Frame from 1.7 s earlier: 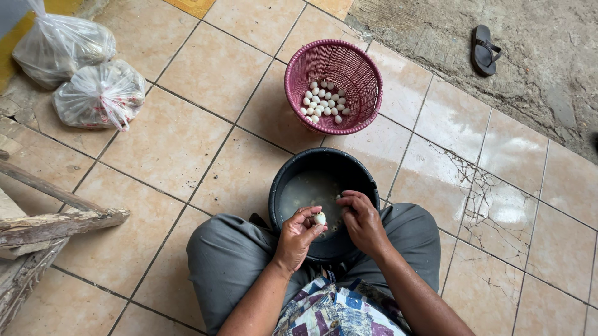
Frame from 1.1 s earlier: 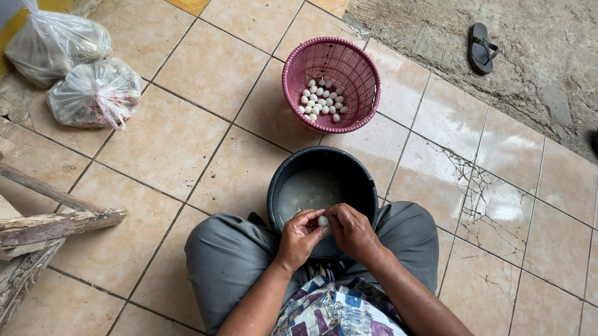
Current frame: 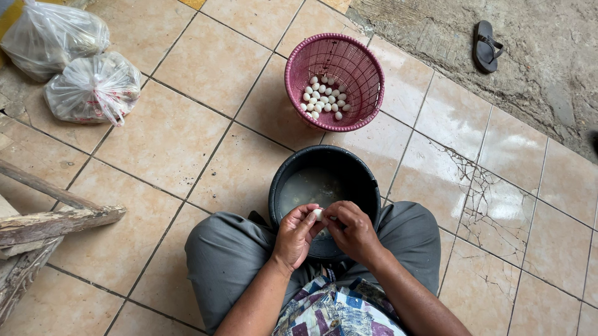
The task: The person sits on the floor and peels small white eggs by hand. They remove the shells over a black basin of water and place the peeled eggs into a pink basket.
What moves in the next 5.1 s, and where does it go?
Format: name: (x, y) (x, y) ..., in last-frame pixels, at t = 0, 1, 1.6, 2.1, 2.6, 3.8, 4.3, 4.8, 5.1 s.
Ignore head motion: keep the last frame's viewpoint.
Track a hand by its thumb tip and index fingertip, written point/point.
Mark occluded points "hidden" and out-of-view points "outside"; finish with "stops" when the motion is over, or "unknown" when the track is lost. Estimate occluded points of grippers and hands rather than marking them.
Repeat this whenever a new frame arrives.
left hand: (312, 213)/(318, 207) (313, 217)/(318, 207) (323, 223)/(321, 205) (309, 211)/(307, 201) (313, 209)/(312, 199) (319, 185)/(307, 167) (319, 224)/(318, 200) (319, 203)/(317, 186) (323, 206)/(319, 189)
right hand: (328, 220)/(328, 213) (344, 206)/(339, 195) (343, 198)/(341, 185) (299, 212)/(294, 201) (328, 201)/(324, 199) (319, 229)/(317, 204) (331, 204)/(339, 192) (291, 238)/(291, 235) (301, 221)/(295, 212)

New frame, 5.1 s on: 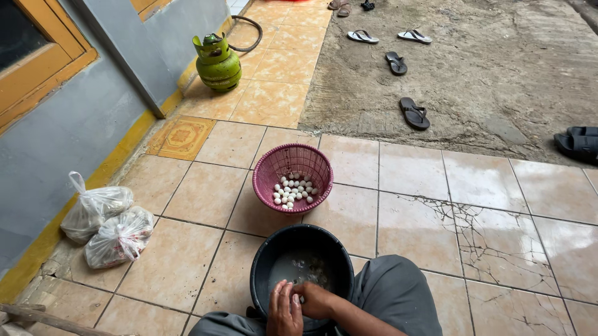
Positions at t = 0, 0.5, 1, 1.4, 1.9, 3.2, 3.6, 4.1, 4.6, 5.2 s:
small speckled quail egg: hidden hidden hidden (298, 285) (297, 292) (290, 296) (301, 299) (305, 301) (299, 298) (305, 302)
left hand: (298, 283)/(292, 269) (292, 284)/(284, 268) (290, 287)/(282, 271) (297, 284)/(295, 274) (299, 292)/(297, 283) (281, 296)/(290, 289) (298, 300)/(303, 292) (307, 303)/(307, 294) (292, 303)/(296, 290) (308, 308)/(304, 297)
right hand: (282, 303)/(278, 297) (283, 327)/(282, 326) (276, 323)/(274, 320) (297, 281)/(292, 280) (300, 291)/(299, 285) (313, 275)/(310, 271) (306, 297)/(302, 289) (309, 298)/(310, 291) (318, 277)/(318, 270) (310, 296)/(307, 290)

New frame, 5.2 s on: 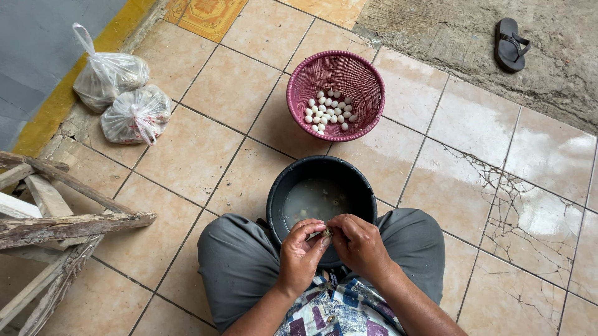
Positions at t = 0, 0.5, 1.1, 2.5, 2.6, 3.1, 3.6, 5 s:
left hand: (327, 239)/(326, 228) (316, 233)/(321, 221) (327, 241)/(330, 230) (326, 239)/(327, 228) (327, 239)/(328, 229) (330, 242)/(327, 224) (316, 237)/(316, 228) (325, 241)/(328, 230)
right hand: (334, 230)/(332, 224) (348, 216)/(339, 211) (333, 229)/(332, 224) (336, 228)/(333, 222) (334, 227)/(333, 221) (340, 225)/(339, 220) (349, 216)/(341, 213) (343, 231)/(336, 228)

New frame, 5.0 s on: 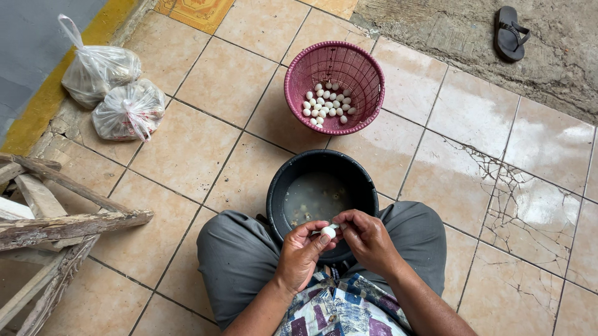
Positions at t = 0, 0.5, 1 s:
right hand: (343, 225)/(336, 222) (351, 210)/(345, 204) (336, 230)/(334, 222)

